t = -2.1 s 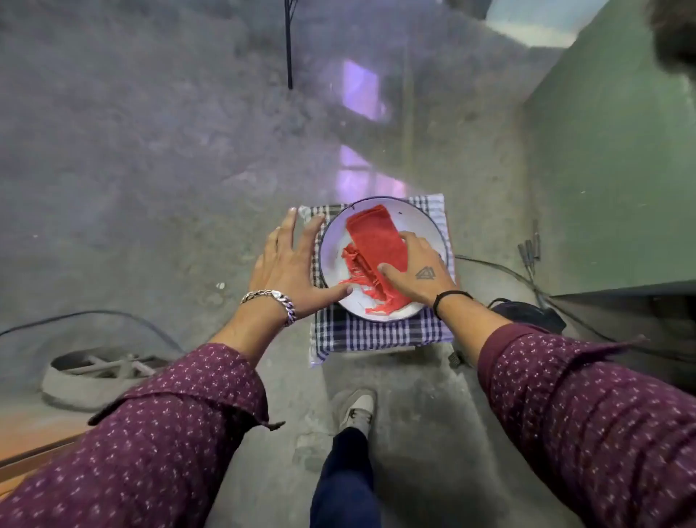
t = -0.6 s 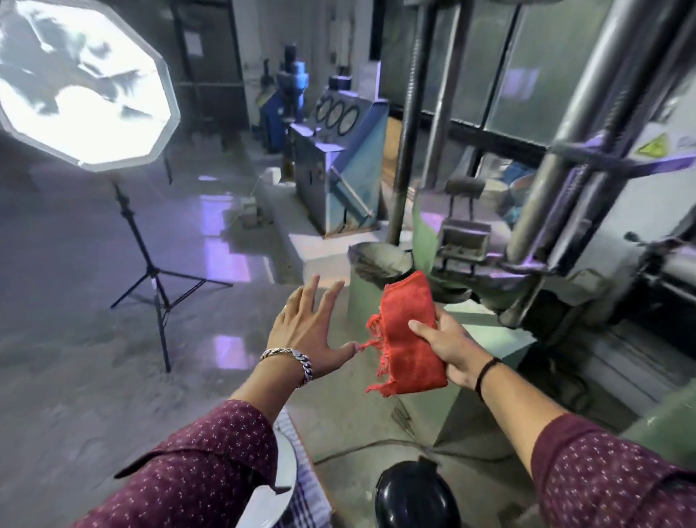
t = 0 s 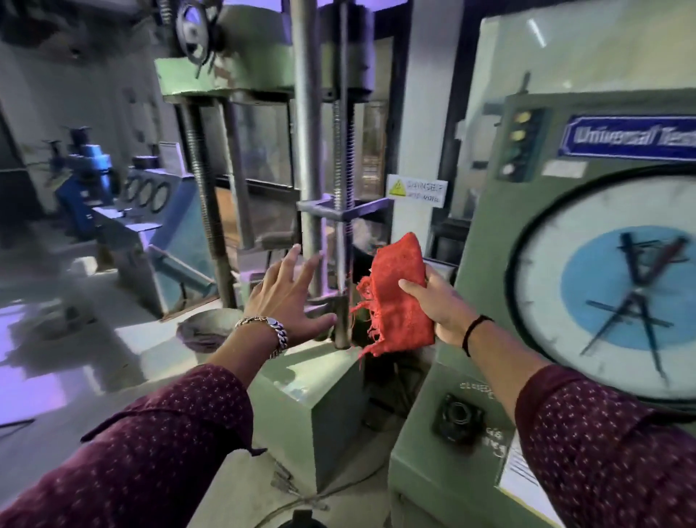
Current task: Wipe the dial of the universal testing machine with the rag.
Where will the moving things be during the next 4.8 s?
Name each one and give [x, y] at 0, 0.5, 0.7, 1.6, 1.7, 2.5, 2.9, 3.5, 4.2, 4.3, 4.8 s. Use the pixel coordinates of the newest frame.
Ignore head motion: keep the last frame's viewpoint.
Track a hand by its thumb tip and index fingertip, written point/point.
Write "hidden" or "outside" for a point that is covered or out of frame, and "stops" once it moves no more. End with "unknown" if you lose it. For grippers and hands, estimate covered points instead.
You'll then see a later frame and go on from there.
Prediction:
red rag: [397, 296] [656, 289] outside outside outside outside outside outside outside outside outside
left hand: [348, 318]/[332, 249] [597, 314]/[578, 222] [686, 328]/[672, 227] [651, 297]/[653, 235] [644, 289]/[649, 229] [611, 297]/[636, 220] stops
right hand: [407, 281]/[408, 267] [665, 274]/[674, 258] outside outside outside [677, 247]/outside [695, 243]/outside [647, 255]/[690, 230] outside [668, 254]/outside [648, 247]/[674, 219]

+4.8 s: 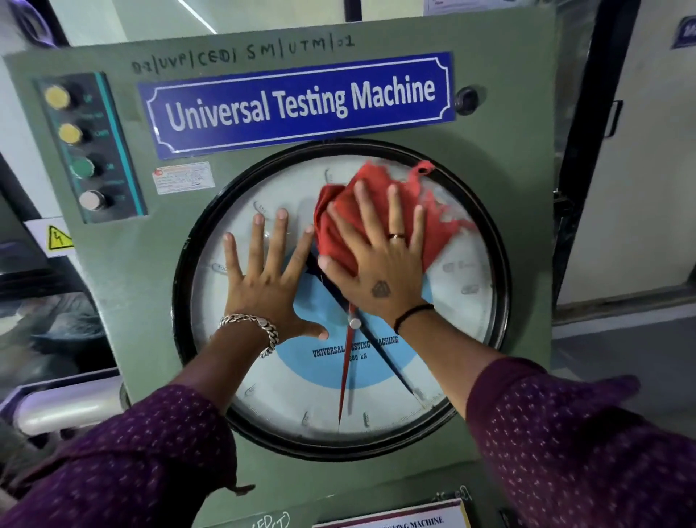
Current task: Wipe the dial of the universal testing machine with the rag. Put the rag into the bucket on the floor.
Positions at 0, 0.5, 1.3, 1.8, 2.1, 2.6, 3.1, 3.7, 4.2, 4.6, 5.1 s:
red rag: [381, 221] [346, 237] [374, 261] [399, 313] [284, 513] hidden hidden hidden outside outside outside
left hand: [328, 342]/[300, 229] [343, 334]/[259, 256] [321, 367]/[251, 261] [303, 466]/[212, 303] outside/[51, 445] unknown
right hand: [330, 264]/[339, 216] [321, 289]/[305, 246] [402, 283]/[350, 255] [413, 315]/[353, 271] [335, 411]/[243, 362] unknown

